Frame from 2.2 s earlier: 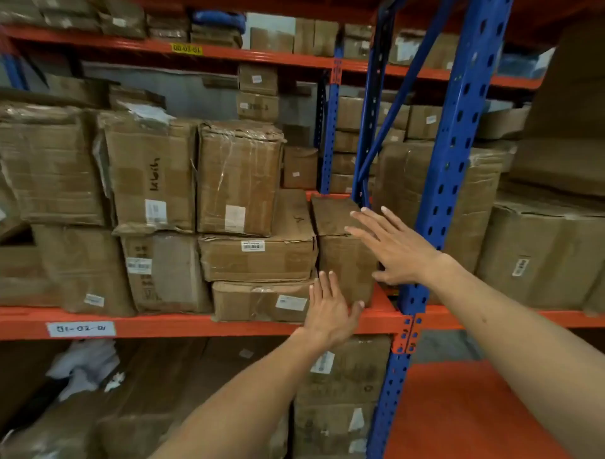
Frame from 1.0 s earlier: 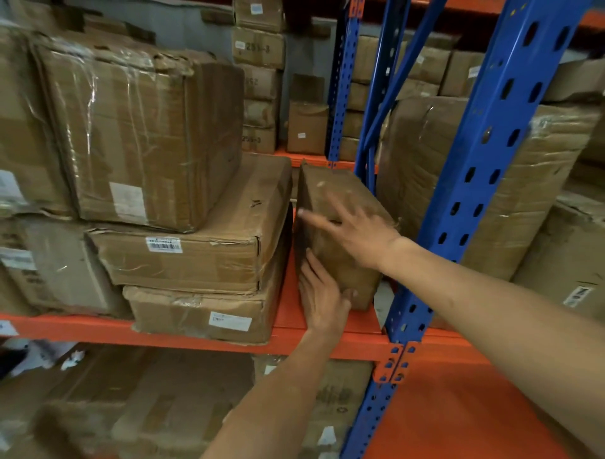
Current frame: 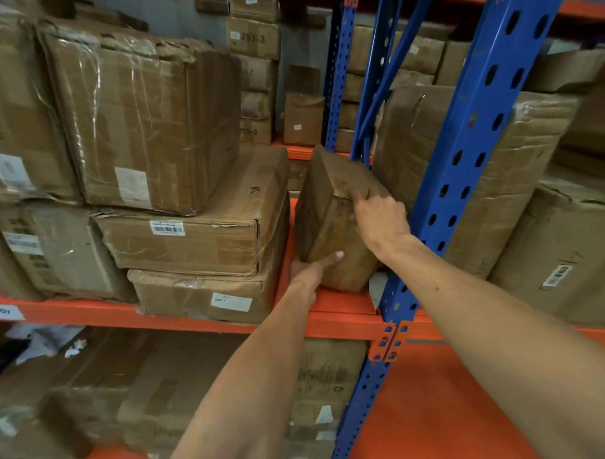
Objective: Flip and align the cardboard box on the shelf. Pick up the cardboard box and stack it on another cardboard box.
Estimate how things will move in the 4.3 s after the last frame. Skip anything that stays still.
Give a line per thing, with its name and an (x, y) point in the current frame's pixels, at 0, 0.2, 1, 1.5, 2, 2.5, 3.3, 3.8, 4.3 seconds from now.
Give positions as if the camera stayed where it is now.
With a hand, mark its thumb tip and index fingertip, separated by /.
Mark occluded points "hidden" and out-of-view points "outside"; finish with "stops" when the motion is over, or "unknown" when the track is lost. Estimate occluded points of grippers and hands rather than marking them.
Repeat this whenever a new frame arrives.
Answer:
plain brown cardboard box: (338, 222) (336, 216) (338, 233) (334, 240) (330, 246) (337, 253) (333, 269) stops
taped cardboard box with white label: (142, 118) (142, 118) (142, 118) (142, 118) (142, 118) (142, 118) (145, 135) (179, 115) (268, 123)
left hand: (349, 252)/(319, 254) (344, 231)/(309, 224) (316, 254)/(322, 228) (310, 248)/(315, 236) (307, 267)/(308, 263) (308, 273)/(309, 261) (209, 183)/(72, 140) (211, 192)/(117, 96) (251, 188)/(234, 64)
right hand: (363, 208)/(359, 191) (386, 196)/(388, 185) (335, 257)/(367, 229) (333, 264)/(346, 233) (346, 269)/(338, 248) (346, 270)/(353, 248) (188, 135)/(48, 59) (218, 122)/(107, 49) (306, 182)/(273, 50)

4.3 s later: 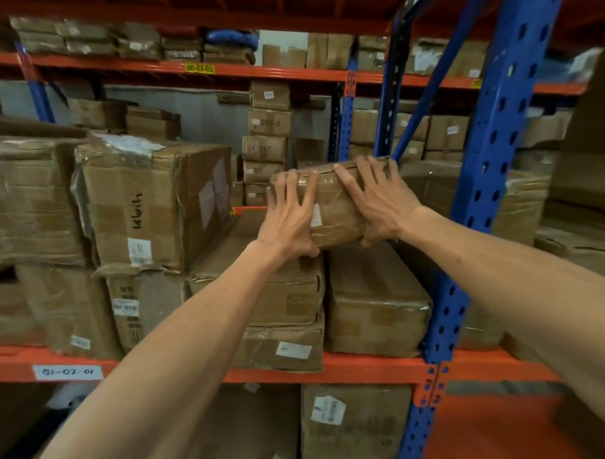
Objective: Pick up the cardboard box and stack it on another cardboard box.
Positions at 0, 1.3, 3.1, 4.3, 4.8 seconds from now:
taped cardboard box with white label: (333, 206) (390, 260) (391, 270) stops
cardboard box marked 'lebih': (147, 203) (147, 203) (221, 160) (417, 194) (418, 192)
left hand: (319, 253)/(311, 171) (387, 293)/(382, 233) (230, 214)/(191, 132) (371, 237)/(397, 156) (387, 233)/(382, 159)
right hand: (361, 247)/(339, 161) (396, 302)/(407, 238) (259, 179)/(229, 106) (405, 242)/(433, 154) (413, 238)/(434, 159)

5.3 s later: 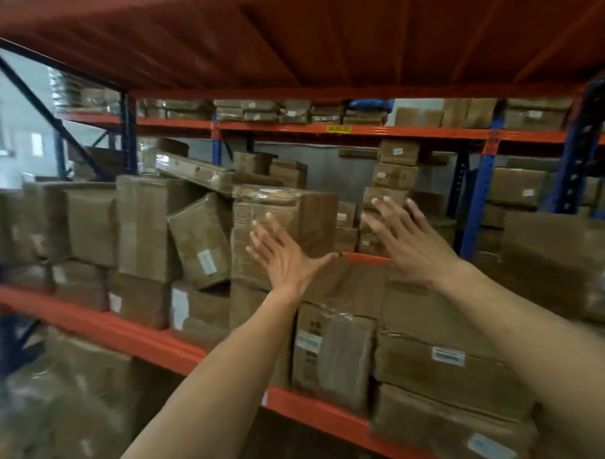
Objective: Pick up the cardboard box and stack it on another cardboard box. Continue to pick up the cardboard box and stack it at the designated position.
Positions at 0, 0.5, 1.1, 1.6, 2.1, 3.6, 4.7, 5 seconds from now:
creased taped cardboard box: (282, 227) (277, 242) (342, 233) (477, 297) (470, 294) hidden (472, 301) (472, 301)
flat cardboard box marked '6492': (213, 175) (213, 175) (213, 175) (213, 175) (213, 175) (229, 183) (324, 194) (435, 223)
left hand: (338, 253)/(267, 214) (291, 280)/(222, 245) (317, 283)/(313, 207) (440, 357)/(482, 280) (440, 354)/(473, 276) (244, 188)/(216, 153) (273, 157)/(276, 166) (384, 182)/(382, 190)
right hand: (393, 265)/(368, 212) (268, 228)/(219, 222) (357, 254)/(332, 187) (500, 374)/(523, 278) (497, 367)/(513, 274) (268, 183)/(280, 182) (370, 175)/(361, 184) (521, 203)/(506, 212)

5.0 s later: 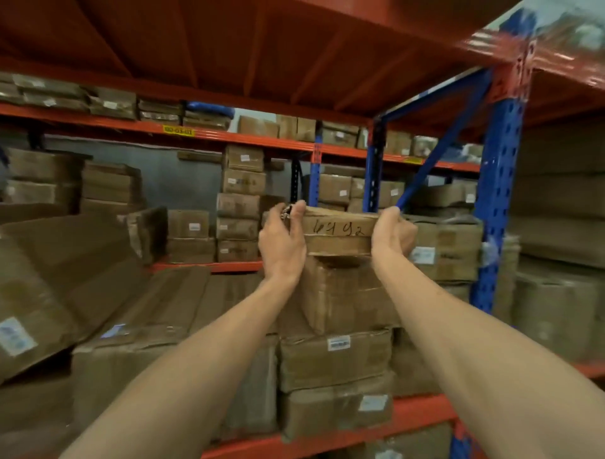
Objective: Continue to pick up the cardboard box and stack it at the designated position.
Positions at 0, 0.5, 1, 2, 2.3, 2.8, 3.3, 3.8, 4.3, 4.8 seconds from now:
flat cardboard box marked '6492': (336, 232) (371, 239) (367, 243) (364, 238) stops
cardboard box marked '5472': (61, 284) (61, 284) (61, 284) (61, 284) (54, 291) (95, 281) (155, 266) (274, 284) (263, 284) (242, 276)
left hand: (299, 201)/(288, 207) (340, 223)/(319, 228) (344, 227)/(324, 235) (82, 308)/outside (80, 306)/outside (78, 333)/outside (113, 326)/(104, 239) (238, 341)/(259, 264) (243, 344)/(255, 266) (220, 329)/(201, 247)
right hand: (393, 212)/(381, 218) (424, 224)/(437, 218) (421, 225)/(435, 221) (85, 296)/outside (46, 283)/outside (105, 283)/outside (173, 297)/(135, 217) (291, 340)/(289, 257) (284, 338)/(286, 260) (259, 322)/(274, 247)

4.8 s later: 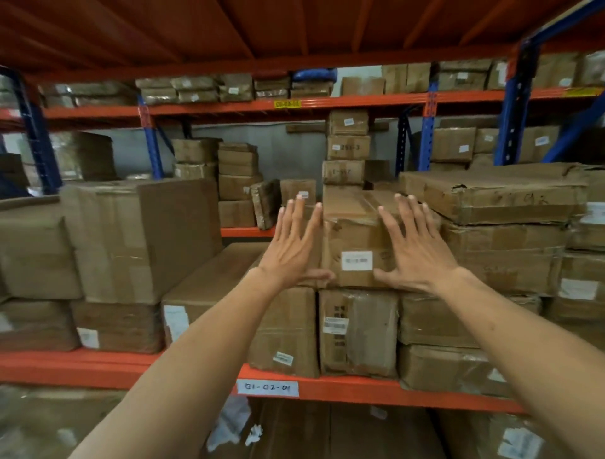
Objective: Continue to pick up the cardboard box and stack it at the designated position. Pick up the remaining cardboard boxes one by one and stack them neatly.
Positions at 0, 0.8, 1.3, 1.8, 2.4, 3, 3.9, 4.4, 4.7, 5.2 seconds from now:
large cardboard box marked '3503': (137, 237) (136, 239) (147, 232) (192, 246) (190, 251) (207, 251) (213, 250) stops
cardboard box marked '1028': (36, 251) (36, 251) (36, 251) (36, 251) (36, 251) (36, 251) (36, 251) (27, 253) (46, 249) (65, 234)
left hand: (334, 276)/(316, 204) (154, 267)/(86, 241) (159, 280)/(111, 236) (171, 294)/(177, 250) (130, 238)/(120, 231) (146, 245)/(131, 230) (92, 260)/(37, 249) (61, 277)/outside outside (7, 217)/(12, 228)
right hand: (369, 274)/(384, 202) (132, 222)/(69, 195) (164, 237)/(119, 193) (204, 281)/(212, 229) (172, 229)/(212, 214) (205, 229)/(234, 218) (150, 241)/(150, 190) (54, 249)/outside (76, 255)/(4, 224) (46, 228)/(84, 212)

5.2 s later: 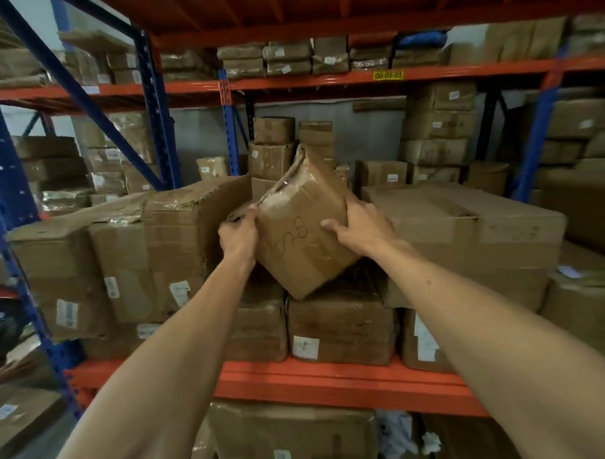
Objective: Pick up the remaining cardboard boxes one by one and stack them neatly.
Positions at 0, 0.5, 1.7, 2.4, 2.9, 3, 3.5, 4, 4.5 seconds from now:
cardboard box marked '1028': (301, 227) (331, 245) (344, 238) stops
worn narrow cardboard box: (187, 244) (187, 244) (187, 244) (211, 246) (225, 265) (228, 263) (229, 277) stops
narrow cardboard box with small barcode: (123, 265) (123, 265) (123, 265) (123, 265) (123, 265) (123, 265) (123, 265) (127, 265) (132, 242)
left hand: (256, 206)/(239, 219) (313, 201)/(274, 192) (226, 288)/(142, 285) (211, 298)/(177, 255) (185, 280)/(200, 256) (190, 285)/(201, 252) (175, 302)/(132, 264) (171, 301)/(102, 292) (157, 286)/(96, 244)
right hand: (320, 221)/(343, 201) (347, 243)/(348, 169) (266, 268)/(223, 215) (225, 254)/(192, 208) (232, 310)/(240, 255) (232, 309)/(240, 254) (194, 284)/(218, 234) (148, 250)/(93, 244) (158, 216)/(105, 205)

